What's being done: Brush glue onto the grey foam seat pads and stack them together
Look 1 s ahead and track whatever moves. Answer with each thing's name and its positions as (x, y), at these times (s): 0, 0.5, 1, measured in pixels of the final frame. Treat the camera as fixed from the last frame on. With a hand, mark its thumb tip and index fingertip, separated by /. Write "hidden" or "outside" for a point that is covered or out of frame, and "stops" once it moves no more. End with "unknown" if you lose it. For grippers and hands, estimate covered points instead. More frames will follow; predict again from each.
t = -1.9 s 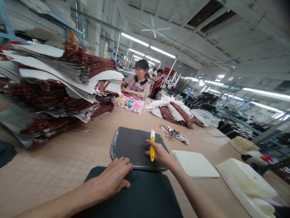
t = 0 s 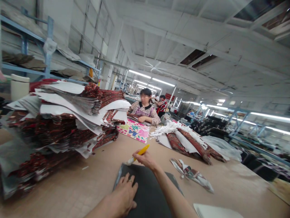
yellow-handled glue brush: (138, 155) (175, 165) (189, 167)
left hand: (133, 207)/(139, 184) (134, 202)/(140, 184) (132, 198)/(138, 182)
right hand: (134, 154)/(134, 157) (169, 163)/(170, 166) (183, 162)/(186, 170)

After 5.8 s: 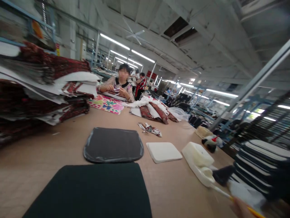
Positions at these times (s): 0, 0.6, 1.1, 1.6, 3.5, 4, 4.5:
yellow-handled glue brush: hidden (159, 141) (97, 143) (117, 148) (141, 146) (133, 146) (144, 201)
grey foam seat pad: (114, 145) (114, 145) (114, 145) (114, 145) (116, 143) (83, 94) (85, 151)

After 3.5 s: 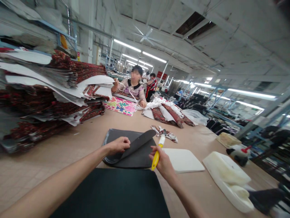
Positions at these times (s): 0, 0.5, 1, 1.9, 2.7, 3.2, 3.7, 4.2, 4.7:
yellow-handled glue brush: (158, 153) (151, 153) outside outside outside outside outside outside outside
grey foam seat pad: (131, 147) (104, 97) (113, 165) outside outside outside outside outside outside
left hand: (132, 146)/(131, 146) (83, 94)/(88, 90) unknown
right hand: (150, 156)/(151, 153) (138, 157)/(144, 155) outside/(164, 216) outside/(189, 208) outside/(178, 205) outside/(176, 204) outside/(169, 208) outside/(169, 209) outside/(170, 207)

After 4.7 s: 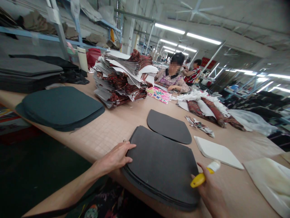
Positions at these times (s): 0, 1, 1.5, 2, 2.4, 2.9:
yellow-handled glue brush: (205, 174) (207, 172) (208, 171) (209, 174) (211, 178) (215, 178)
grey foam seat pad: (163, 163) (157, 157) (159, 156) (160, 158) stops
right hand: (193, 175)/(197, 164) (198, 174)/(198, 162) (200, 174)/(201, 164) (199, 175)/(199, 166) (197, 175)/(201, 168) (203, 174)/(203, 169)

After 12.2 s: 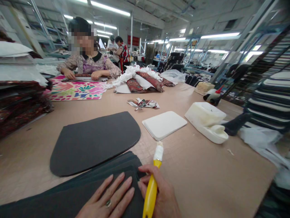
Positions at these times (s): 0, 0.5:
left hand: (121, 209)/(137, 194) outside/(131, 186)

